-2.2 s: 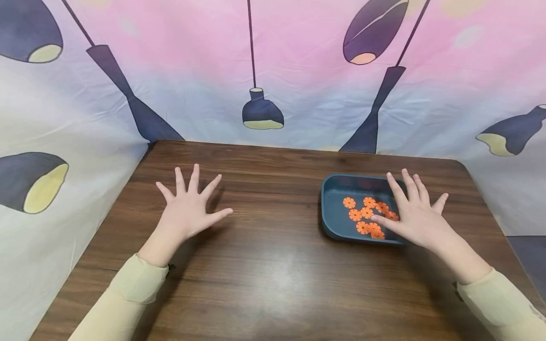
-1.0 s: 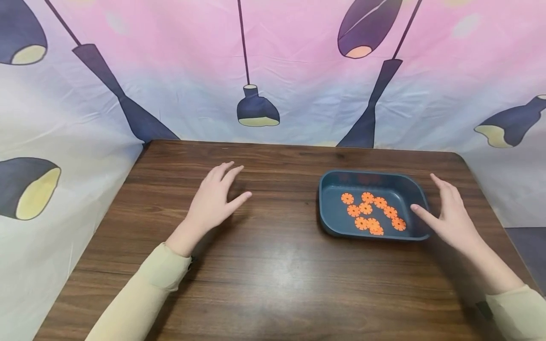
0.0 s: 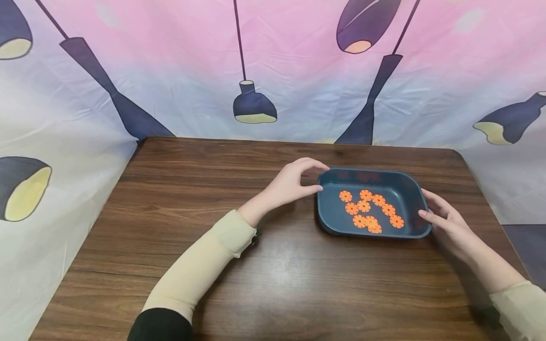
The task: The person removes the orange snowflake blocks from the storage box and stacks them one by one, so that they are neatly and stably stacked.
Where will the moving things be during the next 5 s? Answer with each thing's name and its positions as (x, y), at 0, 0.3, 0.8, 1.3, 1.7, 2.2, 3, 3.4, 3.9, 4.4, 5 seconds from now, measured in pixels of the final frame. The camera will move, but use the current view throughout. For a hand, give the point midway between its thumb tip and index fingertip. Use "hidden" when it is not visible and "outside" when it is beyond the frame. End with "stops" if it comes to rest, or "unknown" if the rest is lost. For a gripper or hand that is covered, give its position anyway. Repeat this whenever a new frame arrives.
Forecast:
orange snowflake block: (346, 196) (346, 196) (346, 196) (346, 196) (346, 197) (346, 200) (349, 198) (342, 187) (312, 185) (289, 200) (285, 206)
left hand: (319, 179) (334, 183) (347, 193) (347, 195) (345, 198) (345, 199) (346, 198) (339, 185) (306, 181) (281, 195) (277, 201)

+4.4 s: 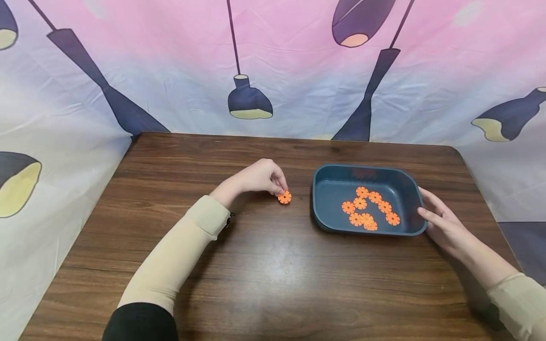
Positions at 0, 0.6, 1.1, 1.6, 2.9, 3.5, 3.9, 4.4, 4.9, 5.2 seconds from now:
orange snowflake block: (348, 207) (348, 207) (348, 207) (348, 207) (348, 207) (349, 207) (349, 207) (350, 198) (333, 185) (314, 184)
left hand: (277, 192) (272, 198) (275, 191) (306, 178) (347, 206) (346, 208) (346, 206) (348, 194) (327, 180) (309, 179)

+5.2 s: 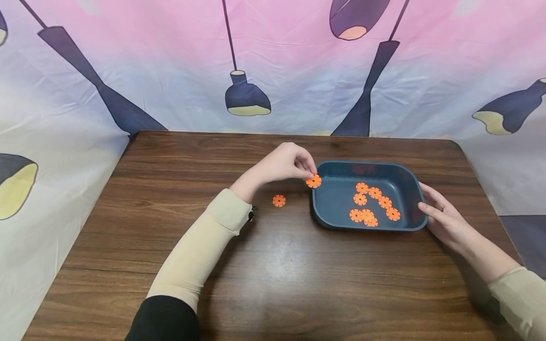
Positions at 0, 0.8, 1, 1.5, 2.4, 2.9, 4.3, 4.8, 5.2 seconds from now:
orange snowflake block: (313, 181) (281, 196) stops
left hand: (308, 176) (274, 190) (273, 192) (271, 193) (285, 180) (317, 172) (354, 210) (355, 216) (355, 215)

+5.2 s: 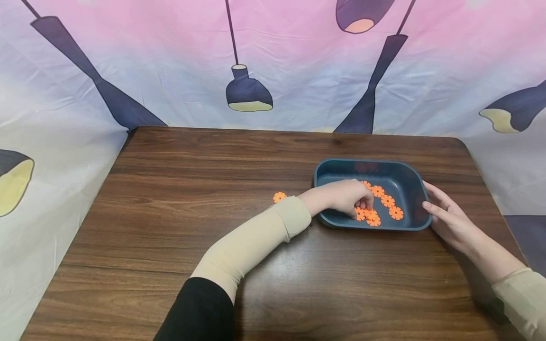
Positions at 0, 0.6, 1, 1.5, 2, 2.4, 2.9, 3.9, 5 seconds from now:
orange snowflake block: (360, 214) (359, 213) (353, 215) (349, 196) (322, 182) (294, 188) (282, 194) stops
left hand: (357, 214) (357, 214) (356, 208) (349, 193) (318, 177) (289, 182) (277, 188) (273, 190) (330, 174)

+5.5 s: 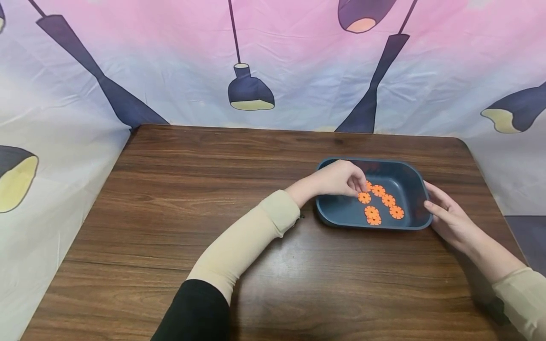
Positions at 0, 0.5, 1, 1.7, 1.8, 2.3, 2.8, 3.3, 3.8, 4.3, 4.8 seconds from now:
orange snowflake block: (371, 212) (371, 212) (372, 212) (373, 212) (372, 212) (368, 214) (363, 200) (330, 188) (298, 183) (283, 193) (281, 196)
left hand: (356, 193) (367, 204) (368, 211) (368, 213) (368, 213) (365, 208) (361, 196) (326, 182) (292, 178) (277, 187) (275, 189)

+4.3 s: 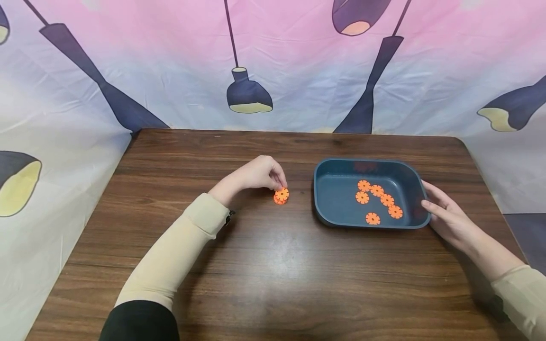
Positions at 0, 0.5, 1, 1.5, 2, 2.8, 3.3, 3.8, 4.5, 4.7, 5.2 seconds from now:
left hand: (276, 188) (274, 190) (274, 192) (274, 189) (296, 175) (347, 187) (363, 203) (371, 213) (370, 219) (369, 220) (367, 213)

